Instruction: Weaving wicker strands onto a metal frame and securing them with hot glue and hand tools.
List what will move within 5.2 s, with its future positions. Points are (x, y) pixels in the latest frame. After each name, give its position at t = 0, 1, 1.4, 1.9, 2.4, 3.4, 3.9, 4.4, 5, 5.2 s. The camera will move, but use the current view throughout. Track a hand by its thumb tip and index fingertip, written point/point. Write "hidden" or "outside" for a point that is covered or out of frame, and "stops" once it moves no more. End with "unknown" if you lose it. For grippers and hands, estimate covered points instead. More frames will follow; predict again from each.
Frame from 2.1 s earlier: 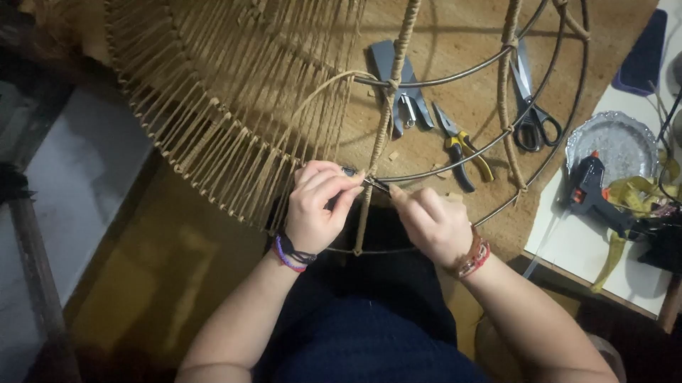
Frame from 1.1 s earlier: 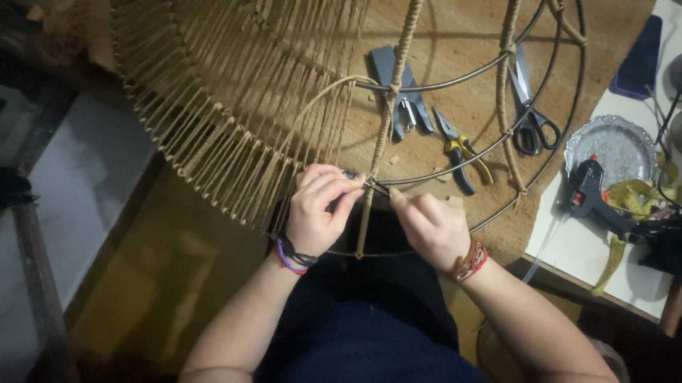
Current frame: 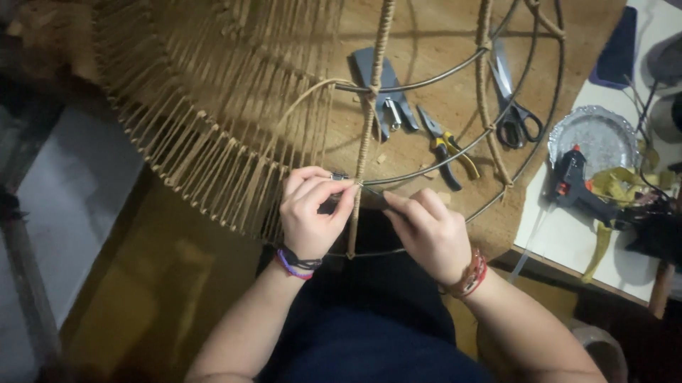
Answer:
black tweezers: (377, 197) (472, 142) (462, 147) stops
dark grey plier stapler: (382, 91) (382, 91) (376, 79) (431, 123) (443, 210) (382, 214) (381, 213) (385, 214) (388, 215) (380, 213)
left hand: (355, 186)/(353, 185) (355, 190)/(351, 190) (352, 193)/(351, 193) (363, 191)/(354, 188) (332, 190)/(336, 201) (323, 189)/(329, 191) (325, 184)/(331, 189) stops
right hand: (392, 210)/(387, 196) (467, 167)/(483, 148) (370, 115)/(390, 92) (431, 150)/(457, 163) (410, 260)/(399, 226) (376, 228)/(385, 199) (373, 224)/(379, 199) (371, 234)/(385, 200) (374, 224)/(389, 209) (366, 230)/(381, 198)

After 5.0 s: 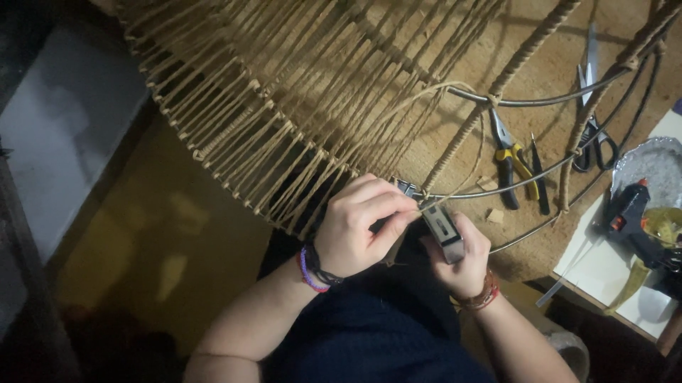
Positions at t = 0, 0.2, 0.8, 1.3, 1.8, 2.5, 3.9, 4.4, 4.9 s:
dark grey plier stapler: (443, 232) (439, 232) (492, 235) (501, 141) (455, 67) stops
yellow and black pliers: (510, 156) (510, 156) (510, 156) (510, 156) (510, 156) (500, 168) (450, 223) (478, 237) (533, 240)
left hand: (417, 210)/(420, 212) (416, 209)/(420, 211) (422, 212)/(440, 205) (443, 216)/(448, 205) (442, 213)/(443, 209) (446, 215)/(448, 218) (436, 211)/(437, 211) (408, 202)/(421, 186) (426, 202)/(438, 174)
right hand: (421, 236)/(441, 222) (415, 244)/(439, 213) (470, 258)/(480, 239) (484, 182)/(544, 129) (537, 189)/(535, 175) (520, 193)/(520, 188) (445, 244)/(441, 201) (469, 258)/(469, 216) (517, 258)/(518, 242)

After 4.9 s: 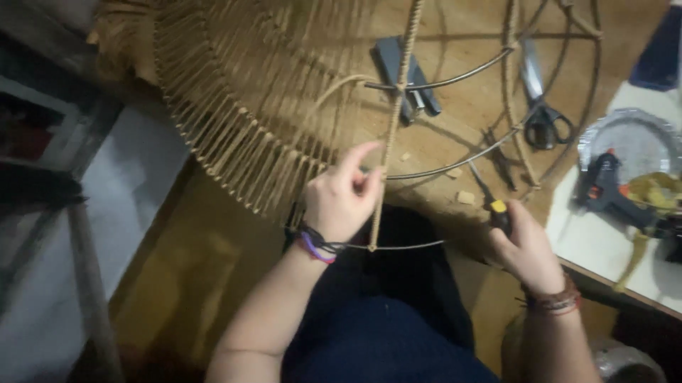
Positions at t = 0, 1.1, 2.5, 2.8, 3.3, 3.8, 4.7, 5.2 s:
yellow and black pliers: (497, 205) (467, 149) stops
black hot glue gun: (604, 185) (604, 185) (637, 238) (609, 242) (601, 240) (593, 240) (601, 229) (623, 216)
small tan patch: hidden hidden (567, 208) (558, 214) (563, 216) (560, 216) (559, 211) (539, 213)
left hand: (376, 172)/(377, 146) (447, 170)/(449, 162) (571, 201)/(543, 211) (561, 206)/(537, 213) (563, 207)/(538, 217) (562, 207)/(535, 218) (565, 208)/(543, 215) (543, 205)/(525, 210)
right hand: (494, 229)/(495, 216) (550, 200)/(557, 181) (635, 270)/(665, 238) (620, 262)/(638, 242) (615, 255)/(629, 243) (606, 255)/(626, 246) (610, 243)/(618, 235) (621, 225)/(638, 213)

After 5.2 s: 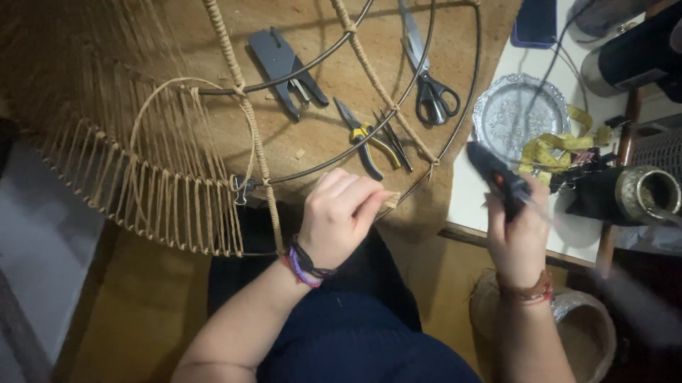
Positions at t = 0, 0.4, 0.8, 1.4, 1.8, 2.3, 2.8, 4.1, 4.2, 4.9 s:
black hot glue gun: (501, 182) (509, 157) (513, 161) stops
small tan patch: (391, 199) (319, 202) (218, 217) (199, 193) (208, 205) (208, 224) (223, 242) (233, 238) (237, 230) hidden
loose tan wicker strand: (186, 79) (186, 79) (186, 79) (184, 82) (183, 88) (181, 87) (184, 100) (210, 114) (207, 114) (213, 115)
left hand: (391, 191)/(381, 198) (306, 194)/(314, 196) (203, 213)/(212, 211) (187, 186)/(194, 187) (203, 200)/(202, 199) (208, 217)/(207, 218) (218, 242)/(219, 242) (230, 237)/(234, 238) (243, 250)/(240, 243) (242, 243)/(249, 241)
right hand: (500, 191)/(512, 177) (511, 183)/(520, 149) (392, 184)/(382, 176) (263, 188)/(270, 200) (266, 241)/(270, 245) (247, 250)/(256, 252) (267, 264)/(267, 259) (266, 262)/(261, 261) stops

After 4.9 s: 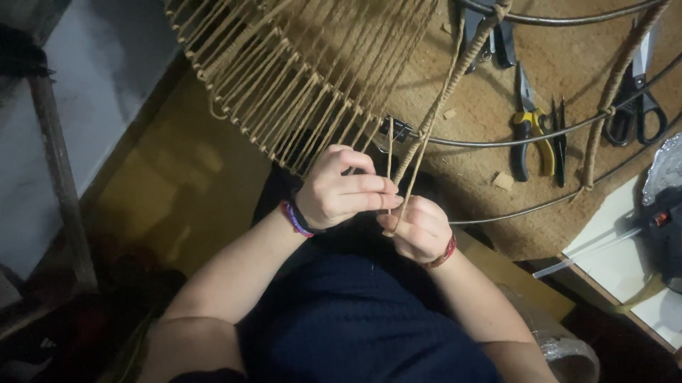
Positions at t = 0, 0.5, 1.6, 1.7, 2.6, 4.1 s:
black-handled scissors: (633, 99) (633, 99) (633, 99) (633, 99) (633, 99) (427, 235)
small tan patch: hidden hidden (401, 191) (403, 191) (401, 185) (419, 182)
loose tan wicker strand: (461, 37) (461, 37) (457, 37) (457, 38) outside (465, 58)
left hand: (394, 204)/(391, 201) (392, 203)/(392, 200) (386, 197)/(392, 191) (393, 200)/(394, 185) (396, 204)/(394, 186) (419, 200)/(412, 178)
right hand: (388, 226)/(379, 221) (386, 226)/(379, 219) (388, 219)/(383, 216) (386, 221)/(383, 218) (617, 183)/(655, 166) (405, 269)/(417, 238)

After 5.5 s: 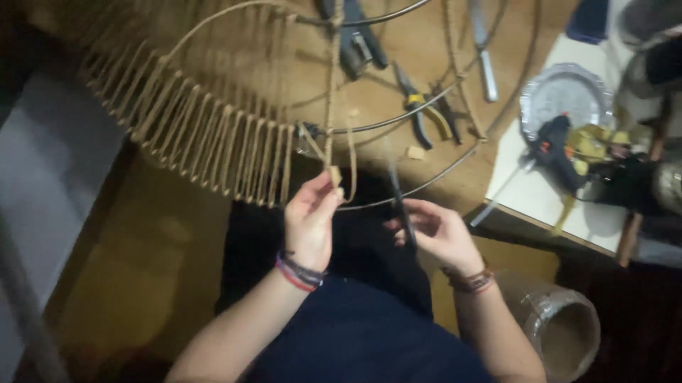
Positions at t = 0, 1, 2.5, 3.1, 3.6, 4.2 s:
black hot glue gun: (554, 149) (560, 143) (384, 153) (383, 157) stops
black-handled scissors: (401, 204) (480, 78) stops
loose tan wicker strand: (325, 37) (309, 22) (349, 58) (352, 65) stops
right hand: (398, 233)/(397, 206) (567, 177)/(578, 149) (393, 180)/(400, 129) (391, 183)/(399, 133) (383, 180)/(391, 133) (383, 179)/(394, 134)

